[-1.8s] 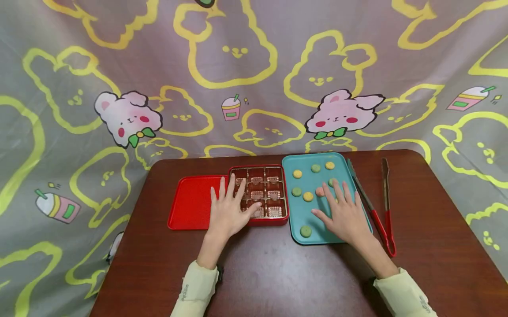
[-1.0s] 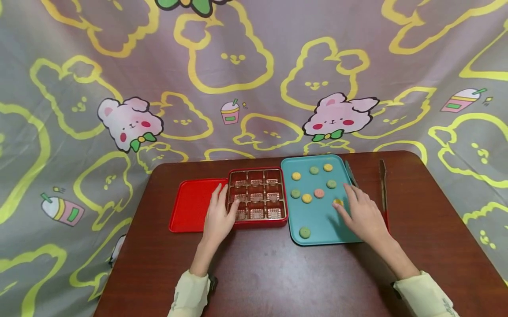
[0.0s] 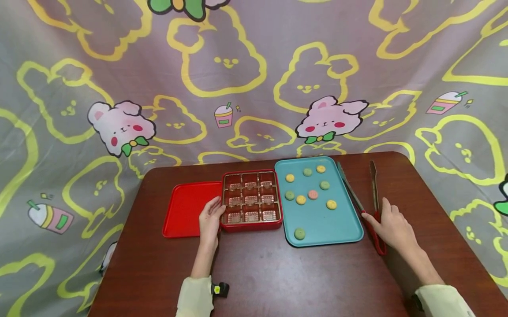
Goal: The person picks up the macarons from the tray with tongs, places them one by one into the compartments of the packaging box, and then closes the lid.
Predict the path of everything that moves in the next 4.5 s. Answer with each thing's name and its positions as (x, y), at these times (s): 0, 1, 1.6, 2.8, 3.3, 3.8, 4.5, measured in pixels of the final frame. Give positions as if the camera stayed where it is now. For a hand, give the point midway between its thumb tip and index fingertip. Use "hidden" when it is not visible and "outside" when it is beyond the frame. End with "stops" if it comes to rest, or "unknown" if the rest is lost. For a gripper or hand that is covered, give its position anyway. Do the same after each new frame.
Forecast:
metal tongs with red handles: (367, 207) (374, 200) (359, 198) (351, 198) (351, 195) (345, 194) (323, 200)
yellow macaron: (321, 169) (321, 169) (321, 169) (321, 169) (324, 163) (314, 160) (289, 167)
right hand: (376, 208) (381, 213) (369, 215) (361, 214) (362, 212) (356, 209) (334, 214)

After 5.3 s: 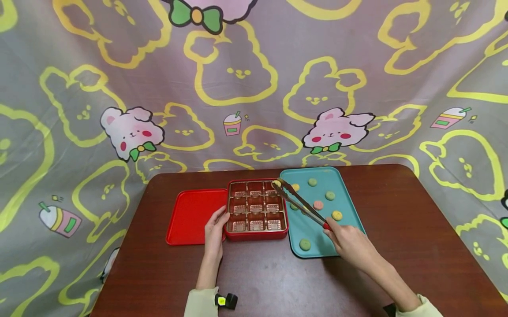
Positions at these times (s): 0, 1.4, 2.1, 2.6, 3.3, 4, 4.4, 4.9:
metal tongs with red handles: (314, 216) (327, 210) (340, 213) (352, 214) (365, 221) (369, 222) stops
yellow macaron: (277, 184) (271, 193) stops
right hand: (326, 232) (336, 227) (354, 229) (365, 233) (376, 237) (381, 238) stops

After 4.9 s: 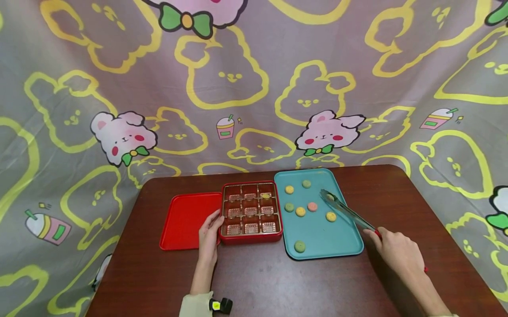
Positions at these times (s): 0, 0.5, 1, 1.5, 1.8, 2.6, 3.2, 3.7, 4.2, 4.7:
metal tongs with red handles: (364, 223) (363, 223) (362, 221) (348, 220) (335, 220) (321, 222) (310, 227) (310, 224) (331, 220) (341, 218)
green macaron: (326, 196) (327, 196) (326, 193) (308, 188) (295, 190) (279, 195) (269, 202) (268, 212) stops
right hand: (376, 240) (376, 240) (375, 239) (359, 236) (349, 237) (333, 239) (321, 242) (320, 239) (341, 238) (351, 235)

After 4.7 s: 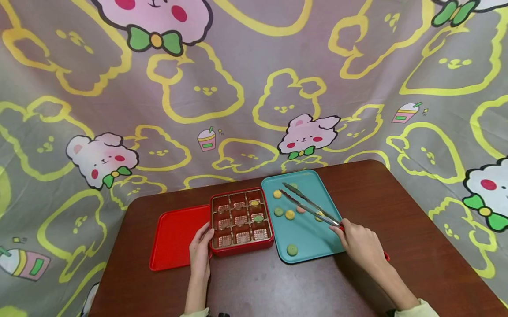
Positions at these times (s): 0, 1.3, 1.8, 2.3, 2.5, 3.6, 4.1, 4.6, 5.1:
metal tongs with red handles: (327, 217) (335, 239) (335, 239) (321, 235) (315, 240) (308, 245) (310, 240) (315, 237) (326, 231)
yellow macaron: (290, 214) (290, 214) (290, 212) (273, 209) (263, 215) (260, 234) stops
right hand: (339, 233) (347, 253) (348, 253) (333, 250) (326, 252) (321, 257) (323, 254) (328, 250) (337, 246)

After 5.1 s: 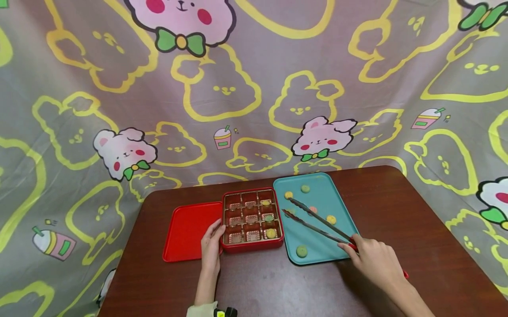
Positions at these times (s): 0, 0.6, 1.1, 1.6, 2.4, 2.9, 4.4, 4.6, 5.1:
metal tongs with red handles: (337, 234) (343, 230) (348, 220) (346, 215) (343, 214) (344, 215) (340, 213) (337, 212) (326, 212)
green macaron: (305, 188) (305, 188) (305, 188) (305, 188) (305, 188) (305, 188) (300, 183) (296, 181) (283, 181)
right hand: (349, 250) (353, 245) (356, 236) (355, 231) (352, 229) (352, 229) (349, 228) (347, 227) (337, 228)

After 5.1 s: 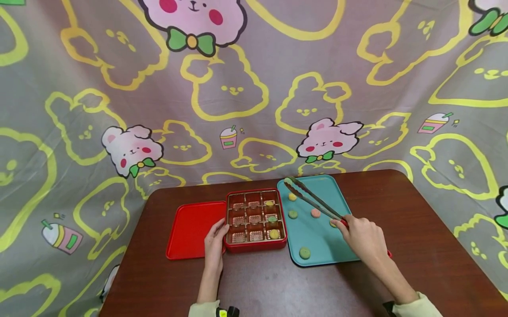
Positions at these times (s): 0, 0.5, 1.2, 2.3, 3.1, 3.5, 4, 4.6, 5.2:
metal tongs with red handles: (331, 214) (320, 216) (302, 222) (298, 224) (318, 219) (325, 220) (335, 225) (347, 232) (351, 238)
green macaron: (288, 181) (275, 186) (259, 194) (253, 204) stops
right hand: (342, 230) (329, 231) (309, 234) (304, 236) (325, 232) (335, 235) (345, 240) (355, 247) (361, 252)

